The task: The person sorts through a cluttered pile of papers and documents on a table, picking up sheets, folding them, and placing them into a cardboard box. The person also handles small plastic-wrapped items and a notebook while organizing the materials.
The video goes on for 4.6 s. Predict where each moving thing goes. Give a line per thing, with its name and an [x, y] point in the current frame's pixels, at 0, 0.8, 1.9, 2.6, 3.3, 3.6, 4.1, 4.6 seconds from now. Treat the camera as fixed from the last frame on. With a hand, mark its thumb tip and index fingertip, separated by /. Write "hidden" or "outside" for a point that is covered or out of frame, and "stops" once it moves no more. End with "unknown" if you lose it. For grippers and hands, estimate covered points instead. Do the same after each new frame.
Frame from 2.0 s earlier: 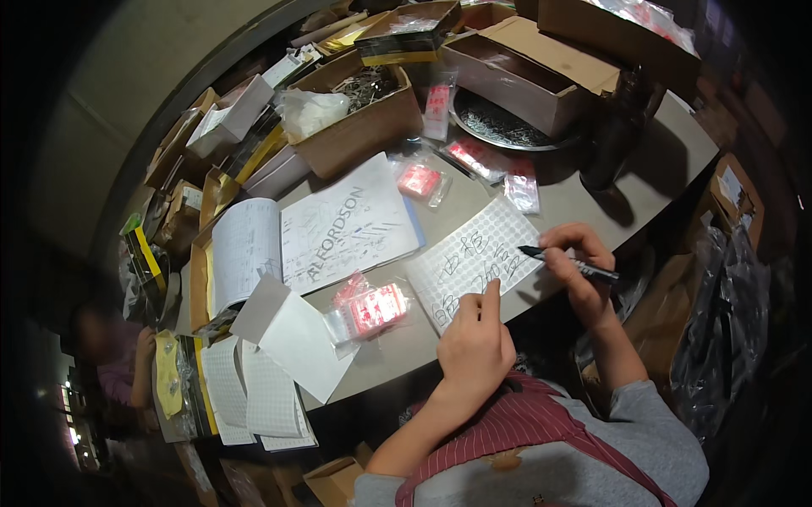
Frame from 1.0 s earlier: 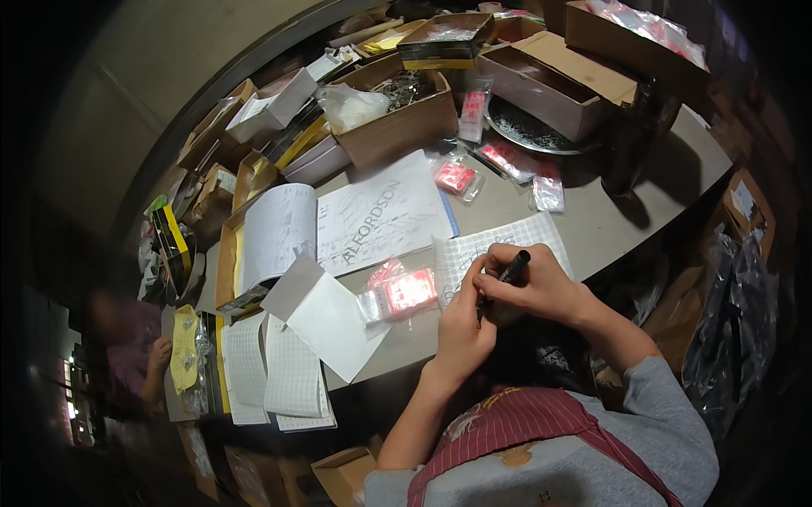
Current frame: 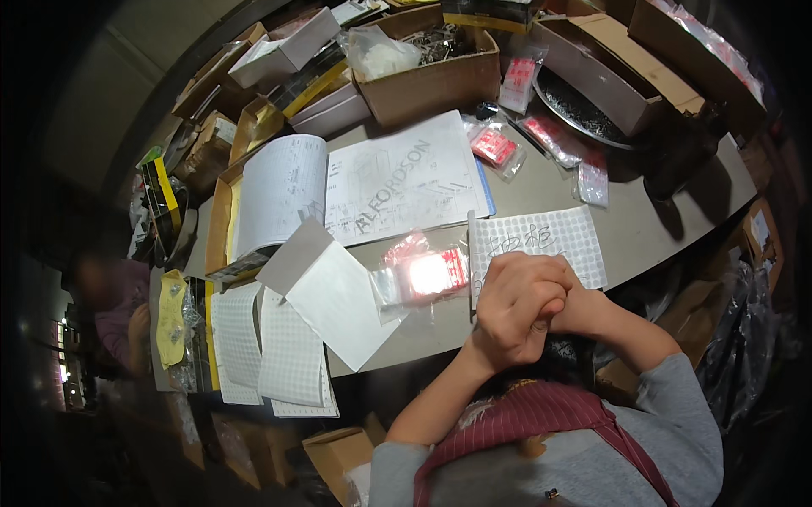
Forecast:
white grid sheet with handwriting: [537, 256] [537, 256] [483, 297] [465, 300] [459, 306] stops
black marker pen: [523, 229] [527, 155] [547, 171] stops
left hand: [564, 299]/[559, 295] [473, 268]/[429, 234] [396, 347]/[384, 331] [375, 378]/[384, 365] [385, 365]/[413, 357] [387, 363]/[418, 356] [396, 360]/[411, 375] [395, 361]/[412, 361]
right hand: [510, 324]/[501, 300] [530, 173]/[551, 166] [556, 244]/[567, 253] [525, 262]/[514, 256] [524, 264]/[513, 259] [525, 260]/[516, 260] stops

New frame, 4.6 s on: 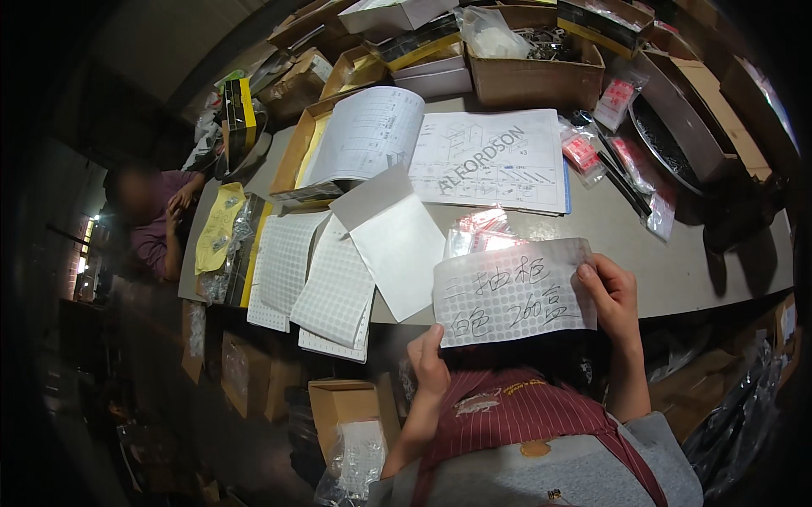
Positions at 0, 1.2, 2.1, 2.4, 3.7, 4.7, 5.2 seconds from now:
white grid sheet with handwriting: [514, 292] [531, 254] [541, 249] [532, 251] [529, 249] stops
left hand: [433, 327]/[449, 332] [505, 310]/[507, 282] [513, 297]/[514, 272] [519, 296]/[515, 281] [512, 290]/[511, 266] stops
right hand: [582, 270]/[577, 269] [600, 259]/[591, 231] [609, 252]/[609, 234] [601, 264]/[598, 249] [582, 254]/[583, 235] stops

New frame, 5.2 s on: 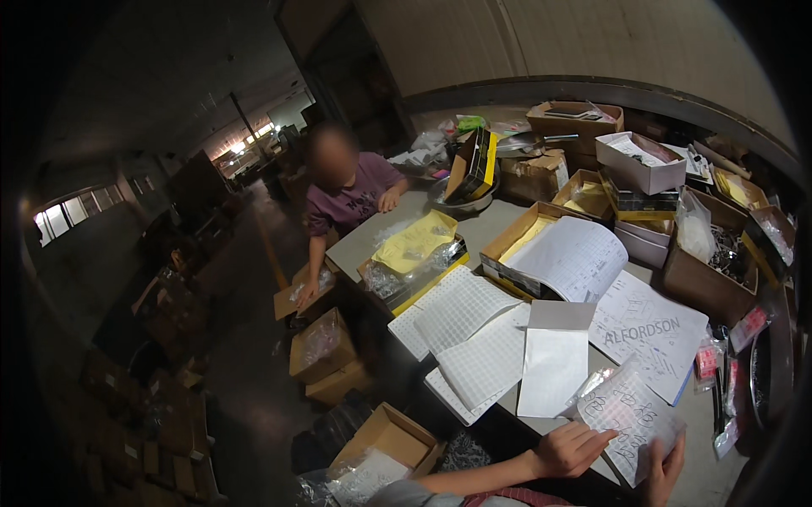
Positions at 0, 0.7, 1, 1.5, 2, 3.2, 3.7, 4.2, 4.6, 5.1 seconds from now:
white grid sheet with handwriting: [629, 417] [629, 418] [628, 417] [681, 396] [635, 321] [654, 452] [639, 458] [688, 367] [689, 376] [706, 321]
left hand: [600, 442]/[616, 426] [598, 445]/[614, 428] [599, 442]/[614, 428] [589, 448]/[602, 439] [495, 451]/[489, 448] [540, 454]/[547, 437] [558, 464]/[565, 454] [555, 464]/[564, 450] [561, 464]/[567, 451] [555, 467]/[562, 456]
right hand: [656, 443]/[670, 425] [656, 443]/[668, 428] [663, 442]/[668, 425] [680, 440]/[689, 423] [682, 300]/[670, 307] [730, 426]/[720, 411] [704, 442]/[690, 426] [739, 352]/[740, 332] [741, 351]/[743, 337] [772, 311]/[772, 297]

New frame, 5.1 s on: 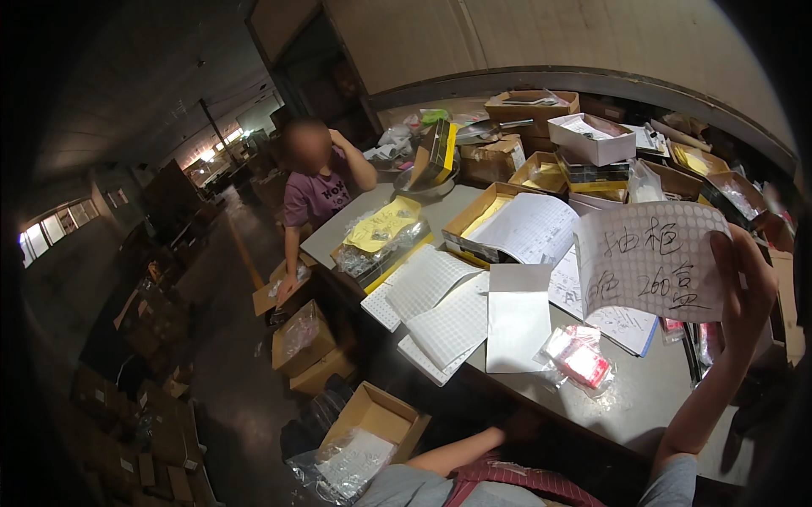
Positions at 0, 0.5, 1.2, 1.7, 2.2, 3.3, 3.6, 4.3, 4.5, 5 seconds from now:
white grid sheet with handwriting: [652, 260] [647, 283] [648, 301] [612, 267] [603, 268] [598, 275] stops
left hand: [538, 435]/[543, 424] [540, 431]/[540, 424] [548, 423]/[554, 414] [507, 428]/[495, 423] [508, 424]/[514, 412] [575, 387]/[590, 378] [579, 383]/[588, 370] [573, 388]/[588, 373] stops
right hand: [720, 244]/[719, 232] [698, 261]/[693, 245] [709, 267]/[700, 251] [656, 233]/[652, 214] [648, 246]/[654, 224] [621, 283]/[621, 262] [622, 313]/[630, 257] [636, 303]/[647, 261] stops

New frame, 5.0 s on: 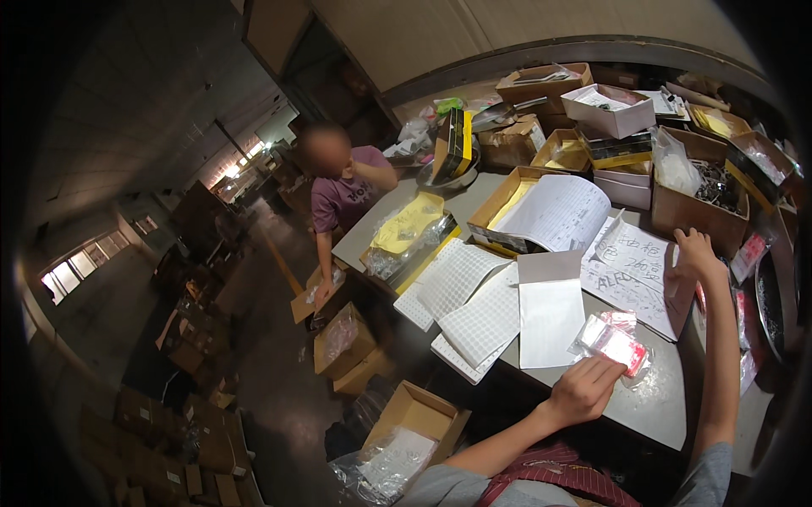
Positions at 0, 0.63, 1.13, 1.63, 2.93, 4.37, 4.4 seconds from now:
white grid sheet with handwriting: [634, 256] [643, 229] [661, 212] [671, 207] [641, 249] [674, 204] [672, 204]
right hand: [676, 278]/[681, 238] [684, 214]/[685, 207] [704, 186]/[706, 185] [709, 183]/[710, 183] [682, 223]/[676, 199] [710, 171]/[710, 144] [707, 172]/[707, 144]

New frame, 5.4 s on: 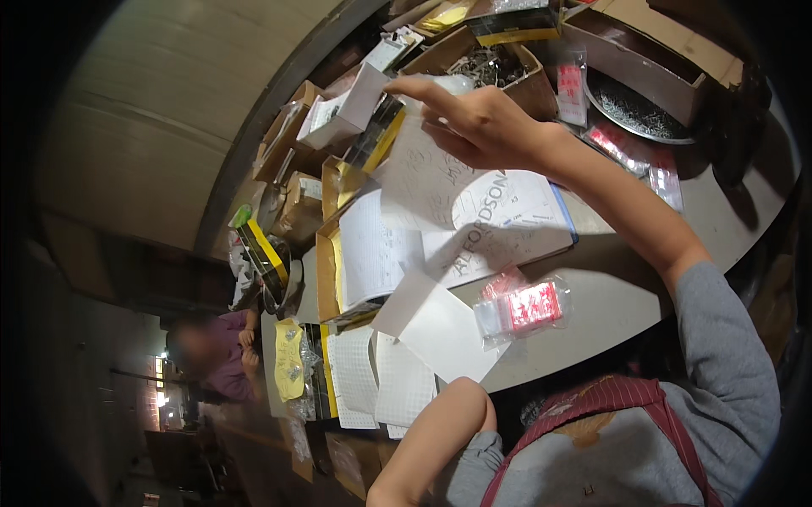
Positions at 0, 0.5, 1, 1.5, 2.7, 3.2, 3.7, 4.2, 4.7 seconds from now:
white grid sheet with handwriting: [425, 175] [428, 178] [438, 175] [476, 168] [455, 160] [430, 161] [457, 225] stops
right hand: [430, 127]/[391, 88] [443, 135]/[400, 99] [470, 94]/[435, 69] [500, 82]/[455, 53] [515, 61]/[444, 12] [514, 54]/[441, 7] [500, 103]/[448, 66] [524, 244]/[491, 221] [486, 257]/[463, 229]

